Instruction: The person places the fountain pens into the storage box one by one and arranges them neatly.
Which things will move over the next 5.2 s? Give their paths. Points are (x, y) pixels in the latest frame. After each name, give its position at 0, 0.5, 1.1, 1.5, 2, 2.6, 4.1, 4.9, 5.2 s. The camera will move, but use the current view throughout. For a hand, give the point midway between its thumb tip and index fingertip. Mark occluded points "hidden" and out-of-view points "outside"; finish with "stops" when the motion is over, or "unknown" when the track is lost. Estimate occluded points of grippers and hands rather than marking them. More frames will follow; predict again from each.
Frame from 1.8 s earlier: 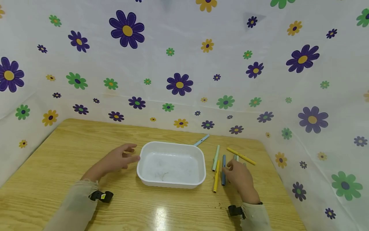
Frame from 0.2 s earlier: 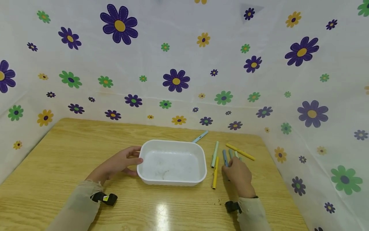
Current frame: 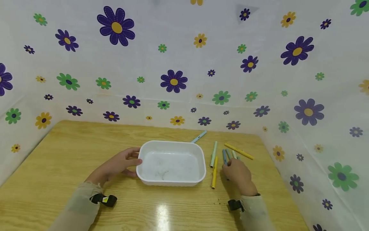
blue fountain pen: (225, 164) (223, 163) (221, 163) (222, 158) (225, 145) (222, 144) (216, 144) (209, 144) (206, 144)
right hand: (226, 167) (224, 169) (222, 168) (224, 166) (224, 147) (220, 146) (215, 146) (209, 147) (206, 147)

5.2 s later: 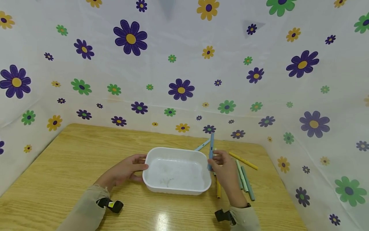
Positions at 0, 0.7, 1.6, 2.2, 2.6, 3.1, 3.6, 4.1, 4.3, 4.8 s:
blue fountain pen: (211, 151) (192, 155) (175, 164) (168, 168) (165, 168) (158, 171) stops
right hand: (211, 155) (192, 159) (175, 166) (169, 171) (167, 173) (163, 177) (163, 176) (159, 177) (160, 176) (184, 164)

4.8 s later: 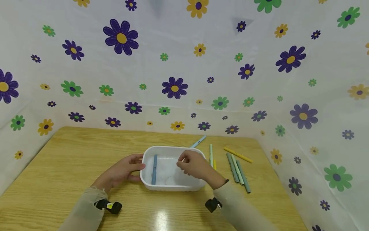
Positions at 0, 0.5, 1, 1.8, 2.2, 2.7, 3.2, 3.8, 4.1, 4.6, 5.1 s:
right hand: (180, 162) (240, 151) (244, 158) (245, 159) (244, 159) (245, 164) stops

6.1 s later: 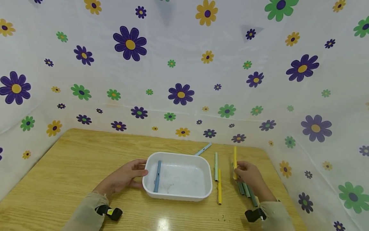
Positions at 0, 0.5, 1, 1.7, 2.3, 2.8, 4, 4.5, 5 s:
yellow fountain pen: (235, 163) (234, 158) (223, 159) (211, 158) (191, 162) (180, 168) (163, 176) stops
right hand: (234, 164) (233, 157) (223, 158) (212, 160) (192, 163) (180, 170) (166, 184) (181, 175) unknown

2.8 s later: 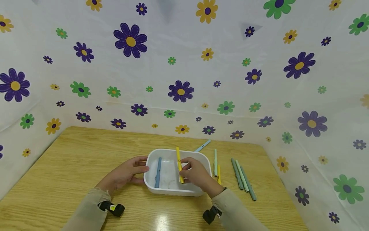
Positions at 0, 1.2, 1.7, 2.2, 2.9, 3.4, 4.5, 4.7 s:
yellow fountain pen: (180, 165) (164, 172) stops
gray-green fountain pen: (248, 183) (248, 183) (248, 183) (248, 183) (249, 182) (248, 175) (246, 174) (246, 173)
right hand: (181, 166) (167, 181) (181, 171) unknown

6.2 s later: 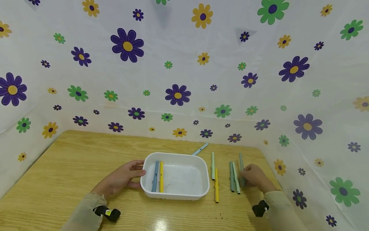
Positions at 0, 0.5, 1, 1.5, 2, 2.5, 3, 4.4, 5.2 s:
gray-green fountain pen: (242, 170) (241, 157) (236, 155) (232, 158) (228, 160) (223, 161) (212, 163) (173, 176) (168, 177)
right hand: (241, 173) (240, 159) (234, 156) (231, 156) (228, 156) (222, 158) (212, 160) (174, 176) (170, 180)

